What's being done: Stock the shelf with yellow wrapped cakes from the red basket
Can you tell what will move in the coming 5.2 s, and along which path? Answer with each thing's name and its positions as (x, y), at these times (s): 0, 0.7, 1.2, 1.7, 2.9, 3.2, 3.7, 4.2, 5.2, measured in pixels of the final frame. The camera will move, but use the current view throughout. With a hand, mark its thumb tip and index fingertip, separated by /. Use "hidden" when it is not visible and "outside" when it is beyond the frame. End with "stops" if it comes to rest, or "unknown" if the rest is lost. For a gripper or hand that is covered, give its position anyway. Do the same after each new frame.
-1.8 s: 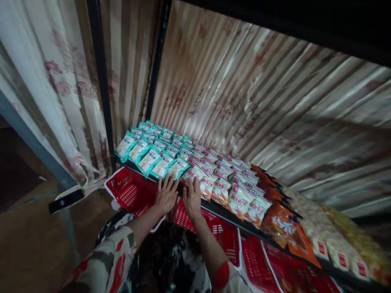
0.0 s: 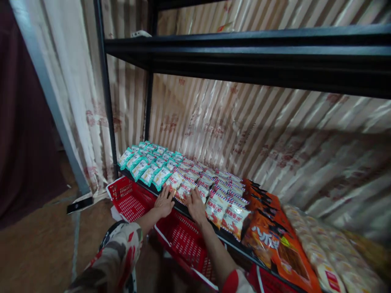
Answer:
left hand: (173, 202)/(175, 189) (181, 194)/(183, 183) (182, 192)/(182, 181) (183, 192)/(183, 180) (189, 196)/(186, 181) (191, 197)/(186, 182) stops
right hand: (189, 194)/(191, 189) (189, 195)/(192, 191) (185, 193)/(188, 191) (188, 190)/(189, 186) (195, 180)/(195, 182) (196, 180)/(195, 181) (196, 180)/(194, 182) (195, 179)/(194, 181) (200, 210)/(199, 200)

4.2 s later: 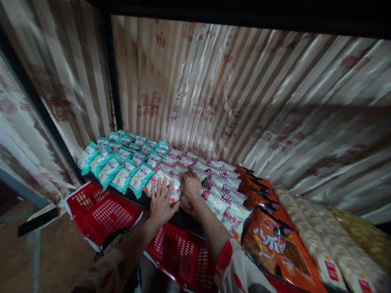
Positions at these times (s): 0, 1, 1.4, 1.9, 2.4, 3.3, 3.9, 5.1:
left hand: (178, 201)/(173, 183) (179, 201)/(175, 184) (192, 218)/(194, 203) (193, 217)/(197, 203) (193, 217)/(197, 202) (194, 217)/(198, 202) (205, 233)/(213, 219) (211, 245)/(215, 227)
right hand: (183, 178)/(182, 179) (191, 220)/(189, 206) (201, 213)/(196, 199) (203, 185)/(201, 186) (201, 185)/(200, 184) (235, 218)/(233, 210) (220, 229)/(216, 214) (239, 235)/(248, 220)

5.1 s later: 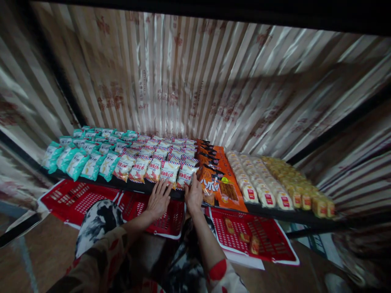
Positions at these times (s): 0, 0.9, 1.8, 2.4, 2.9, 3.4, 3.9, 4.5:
left hand: (170, 197)/(172, 185) (171, 198)/(174, 184) (133, 189)/(129, 179) (125, 182)/(120, 172) (129, 170)/(125, 160) (129, 170)/(126, 160) (149, 181)/(152, 170) (167, 191)/(172, 180)
right hand: (188, 185)/(194, 174) (186, 188)/(188, 175) (136, 186)/(130, 176) (129, 168)/(125, 158) (134, 178)/(133, 166) (135, 180)/(133, 167) (150, 181)/(151, 168) (167, 188)/(172, 176)

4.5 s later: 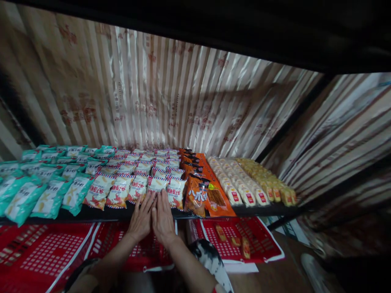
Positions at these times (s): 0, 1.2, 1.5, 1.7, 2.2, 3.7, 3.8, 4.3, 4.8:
orange and black snack bag: (197, 195) (197, 195) (197, 195) (197, 195) (197, 196) (193, 193) (194, 193) (189, 193) (189, 189)
left hand: (154, 211)/(158, 197) (157, 206)/(160, 193) (165, 206)/(169, 194) (172, 202)/(176, 190) (177, 198)/(176, 186) (179, 200)/(176, 188) (179, 200)/(176, 187) (179, 200)/(176, 187) (186, 200)/(184, 187)
right hand: (154, 209)/(159, 193) (175, 211)/(174, 196) (176, 211)/(174, 196) (180, 213)/(177, 196) (204, 197)/(211, 185) (197, 202)/(203, 190) (198, 199)/(202, 190) (194, 199)/(197, 190) (195, 199)/(197, 190)

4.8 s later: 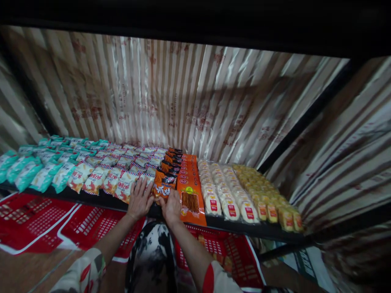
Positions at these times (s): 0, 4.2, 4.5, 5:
left hand: (151, 196)/(152, 183) (160, 200)/(161, 187) (162, 200)/(164, 188) (197, 226)/(199, 217)

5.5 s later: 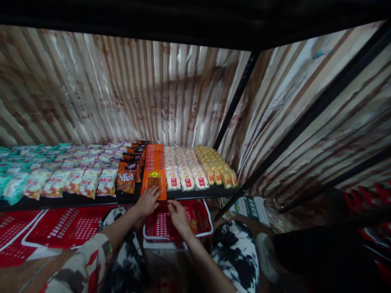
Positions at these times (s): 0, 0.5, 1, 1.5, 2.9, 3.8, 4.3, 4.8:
left hand: (157, 204)/(162, 193) (162, 195)/(162, 192) (161, 185)/(161, 178) (158, 180)/(159, 177) (163, 160)/(161, 155) (160, 170)/(161, 169) (160, 176)/(160, 177) (180, 190)/(185, 180)
right hand: (170, 206)/(167, 202) (172, 196)/(170, 196) (165, 187)/(160, 184) (165, 193)/(158, 186) (148, 193)/(147, 182) (151, 186)/(148, 177) (172, 197)/(167, 191) (196, 182)/(196, 176)

